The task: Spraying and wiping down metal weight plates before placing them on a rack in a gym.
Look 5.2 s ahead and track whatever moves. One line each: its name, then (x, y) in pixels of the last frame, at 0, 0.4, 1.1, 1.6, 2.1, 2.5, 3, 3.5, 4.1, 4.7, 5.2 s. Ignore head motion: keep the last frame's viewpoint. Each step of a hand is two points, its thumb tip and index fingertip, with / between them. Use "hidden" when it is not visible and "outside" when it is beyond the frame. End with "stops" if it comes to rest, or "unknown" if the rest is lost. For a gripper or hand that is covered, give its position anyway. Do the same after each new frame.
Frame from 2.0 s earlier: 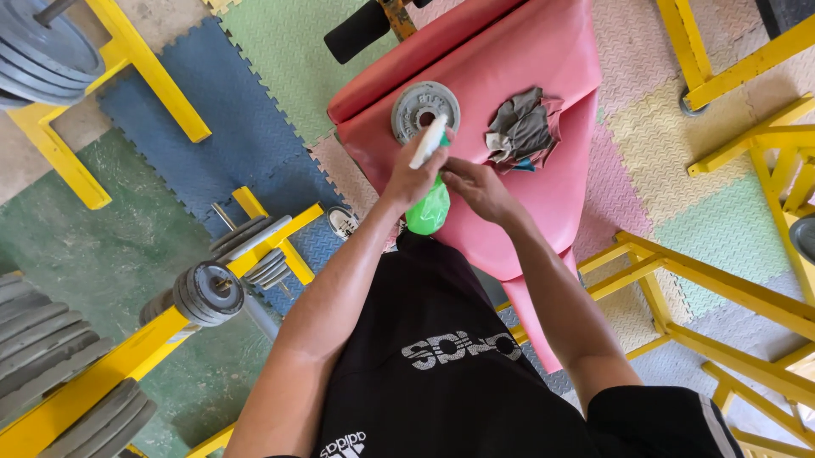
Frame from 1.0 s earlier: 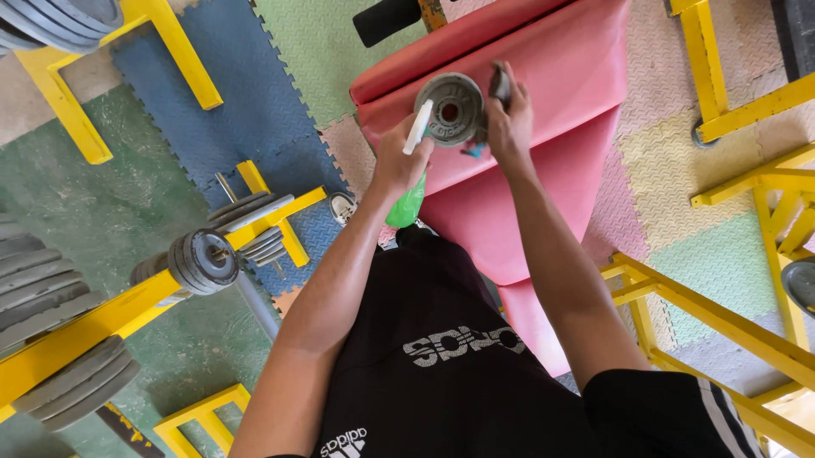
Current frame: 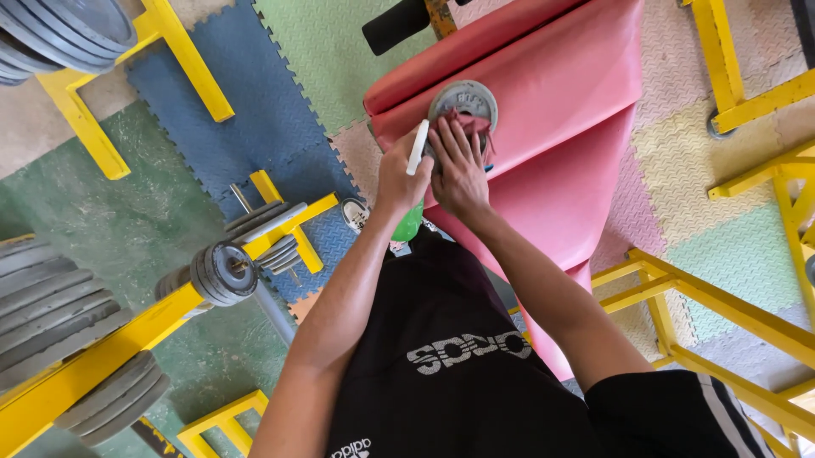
grey weight plate with raised lettering: (462, 112) (463, 114) (458, 114) (461, 114) (447, 122) (444, 134) (446, 138) (441, 133) (445, 127) (443, 135) (440, 138)
green spray bottle: (409, 207) (405, 213) (409, 218) (398, 222) (403, 221) (401, 225) (410, 219) (395, 229) (392, 234) (396, 231) (403, 231)
grey and red cleaning rag: (466, 134) (462, 131) (446, 113) (434, 135) (453, 131) (477, 134) (487, 144) (434, 137) (428, 126) (443, 157) (437, 146)
left hand: (426, 158)/(426, 124) (421, 164)/(420, 134) (428, 172)/(428, 149) (410, 174)/(411, 142) (410, 176)/(408, 149) (410, 176)/(408, 145) (430, 157)/(434, 153) (407, 180)/(406, 160) (402, 187)/(397, 156) (405, 184)/(404, 164) (412, 185)/(410, 172)
right hand: (436, 169)/(433, 128) (430, 158)/(439, 120) (432, 134)/(422, 95) (439, 160)/(438, 111) (443, 127)/(457, 91) (476, 124)/(474, 111) (484, 137)/(484, 124) (416, 155)/(427, 115) (422, 128)/(421, 93) (439, 181)/(425, 148) (454, 159)/(442, 125)

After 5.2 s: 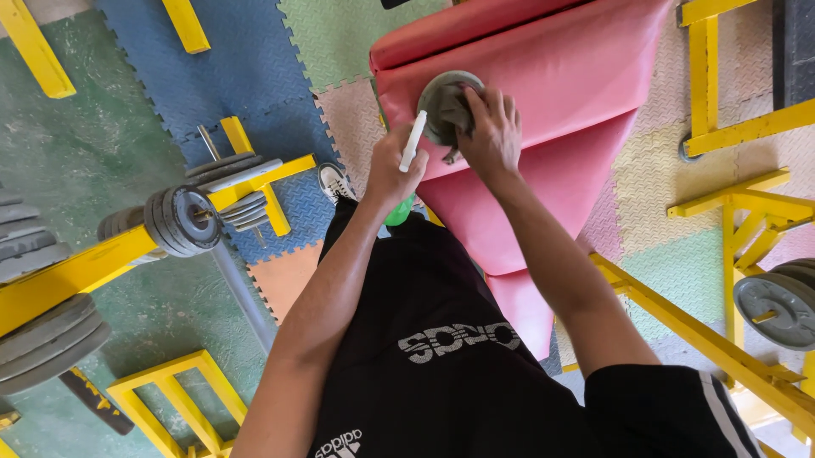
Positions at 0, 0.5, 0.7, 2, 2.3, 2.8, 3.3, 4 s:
green spray bottle: (401, 200) (399, 196) (400, 195) (400, 198) (408, 196) (488, 176) (545, 148) (563, 135)
grey and red cleaning rag: (455, 113) (456, 107) (465, 114) (474, 100) (470, 145) (502, 187) (552, 182) (562, 133)
left hand: (419, 151)/(418, 138) (417, 147)/(420, 120) (416, 143)/(418, 114) (417, 147)/(420, 124) (435, 139)/(439, 114) (540, 158)/(547, 119) (552, 175)/(550, 138) (501, 139)/(506, 99)
right hand: (465, 131)/(461, 92) (467, 114)/(471, 86) (463, 117)/(481, 101) (474, 104)/(469, 66) (466, 171)/(473, 125) (487, 181)/(515, 146) (582, 133)/(602, 140) (561, 131)/(571, 112)

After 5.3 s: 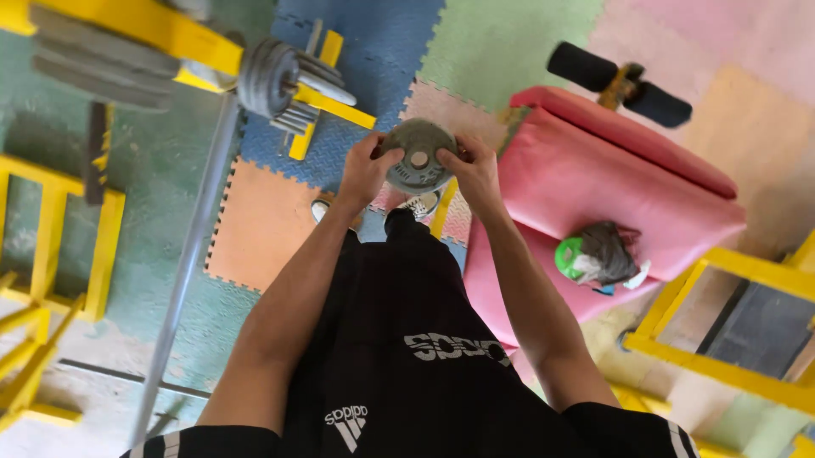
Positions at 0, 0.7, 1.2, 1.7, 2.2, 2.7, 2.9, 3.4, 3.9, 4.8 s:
grey weight plate with raised lettering: (419, 156) (158, 214) (105, 200) (107, 120) (116, 98) (110, 86) stops
left hand: (399, 152)/(393, 147) (104, 231)/(104, 226) (68, 200)/(69, 185) (80, 119)/(46, 76) (87, 94)/(53, 54) (138, 182)/(140, 167) (174, 209)/(177, 195) (212, 206)/(215, 198) (234, 168)/(239, 163) (256, 161)/(261, 159)
right hand: (440, 155)/(441, 148) (151, 207)/(141, 182) (76, 222)/(68, 196) (74, 155)/(49, 126) (88, 132)/(119, 126) (205, 213)/(215, 198) (224, 221)/(225, 207) (255, 195)/(257, 184) (280, 152)/(275, 134) (277, 140)/(277, 133)

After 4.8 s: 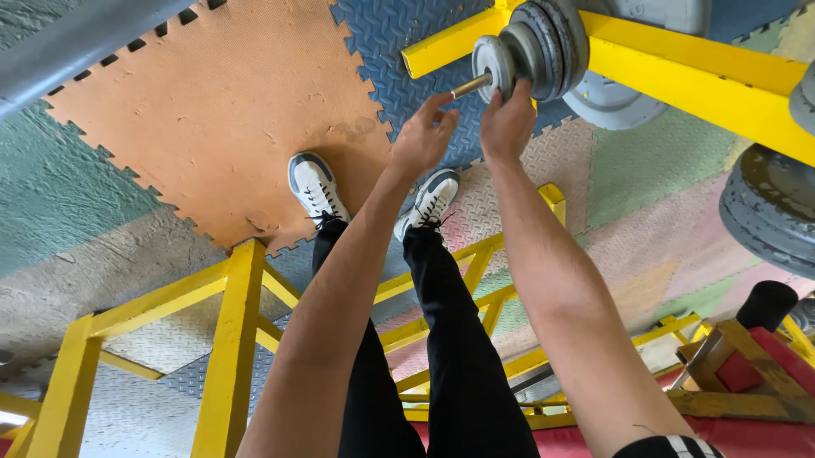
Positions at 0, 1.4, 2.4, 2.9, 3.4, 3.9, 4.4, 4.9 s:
small grey weight plate: (493, 70) (520, 391) outside outside outside outside outside outside
left hand: (455, 112)/(447, 97) outside outside outside outside outside outside outside
right hand: (494, 89)/(510, 83) outside outside outside outside outside outside outside

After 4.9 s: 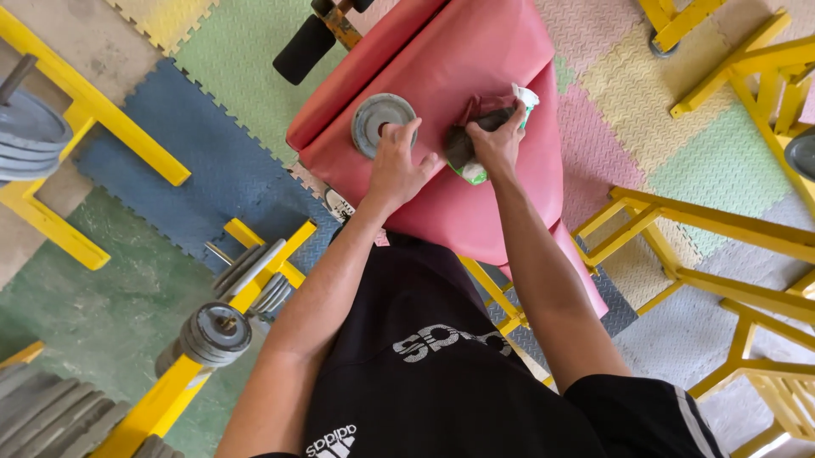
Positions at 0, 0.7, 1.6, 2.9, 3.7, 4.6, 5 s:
green spray bottle: (490, 146) (354, 175) (339, 208) (331, 212) (330, 213) (339, 215) (382, 200)
grey and red cleaning rag: (479, 131) (378, 213) (429, 144) (418, 151) (392, 134) (359, 125) (424, 196)
left hand: (435, 157)/(417, 119) (345, 142)/(365, 136) (362, 144)/(358, 146) (330, 155)/(331, 145) (328, 156)/(329, 147) (339, 156)/(341, 147) (392, 145)/(394, 133)
right hand: (469, 127)/(522, 99) (370, 222)/(358, 167) (426, 141)/(441, 107) (415, 162)/(392, 142) (389, 146)/(396, 126) (356, 134)/(355, 120) (413, 183)/(407, 164)

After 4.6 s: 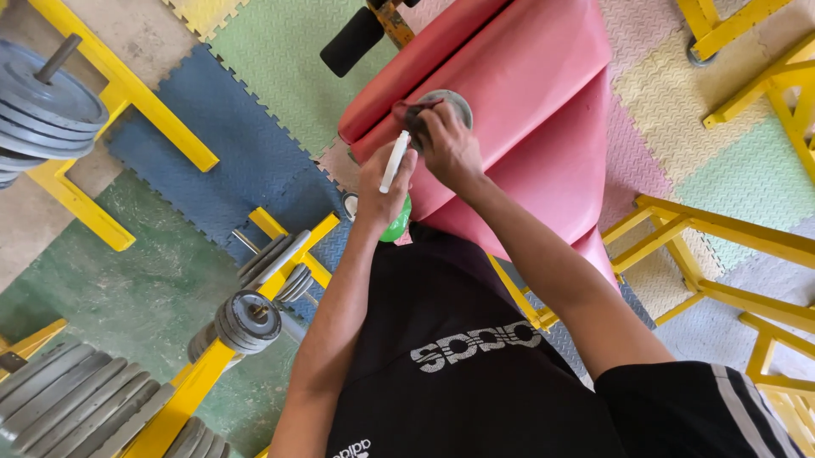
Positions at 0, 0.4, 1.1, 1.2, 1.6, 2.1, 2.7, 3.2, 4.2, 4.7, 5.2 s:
small grey weight plate: (443, 117) (442, 124) (442, 124) (442, 124) (442, 124) (442, 124) (461, 129) (439, 118) (442, 124) stops
green spray bottle: (396, 210) (437, 197) (550, 152) (556, 141) (550, 128) stops
grey and red cleaning rag: (422, 121) (483, 195) (585, 187) (584, 171) (580, 146) (532, 126) (500, 128) (449, 98) (436, 135) (457, 117) (448, 133)
left hand: (411, 151)/(410, 142) (464, 143)/(463, 130) (599, 164)/(591, 126) (587, 150)/(570, 114) (556, 160)/(547, 122) (484, 159)/(487, 92) (491, 160)/(469, 92) (424, 100)/(414, 87) (404, 161)/(409, 116) (410, 169)/(408, 118) (409, 169)/(409, 119)
right hand: (424, 130)/(425, 116) (478, 182)/(471, 162) (577, 158)/(572, 169) (572, 140)/(578, 152) (579, 107)/(582, 121) (534, 111)/(538, 94) (511, 113)/(513, 95) (457, 112)/(461, 77) (442, 148)/(429, 126) (461, 126)/(446, 105) (454, 143)/(462, 124)

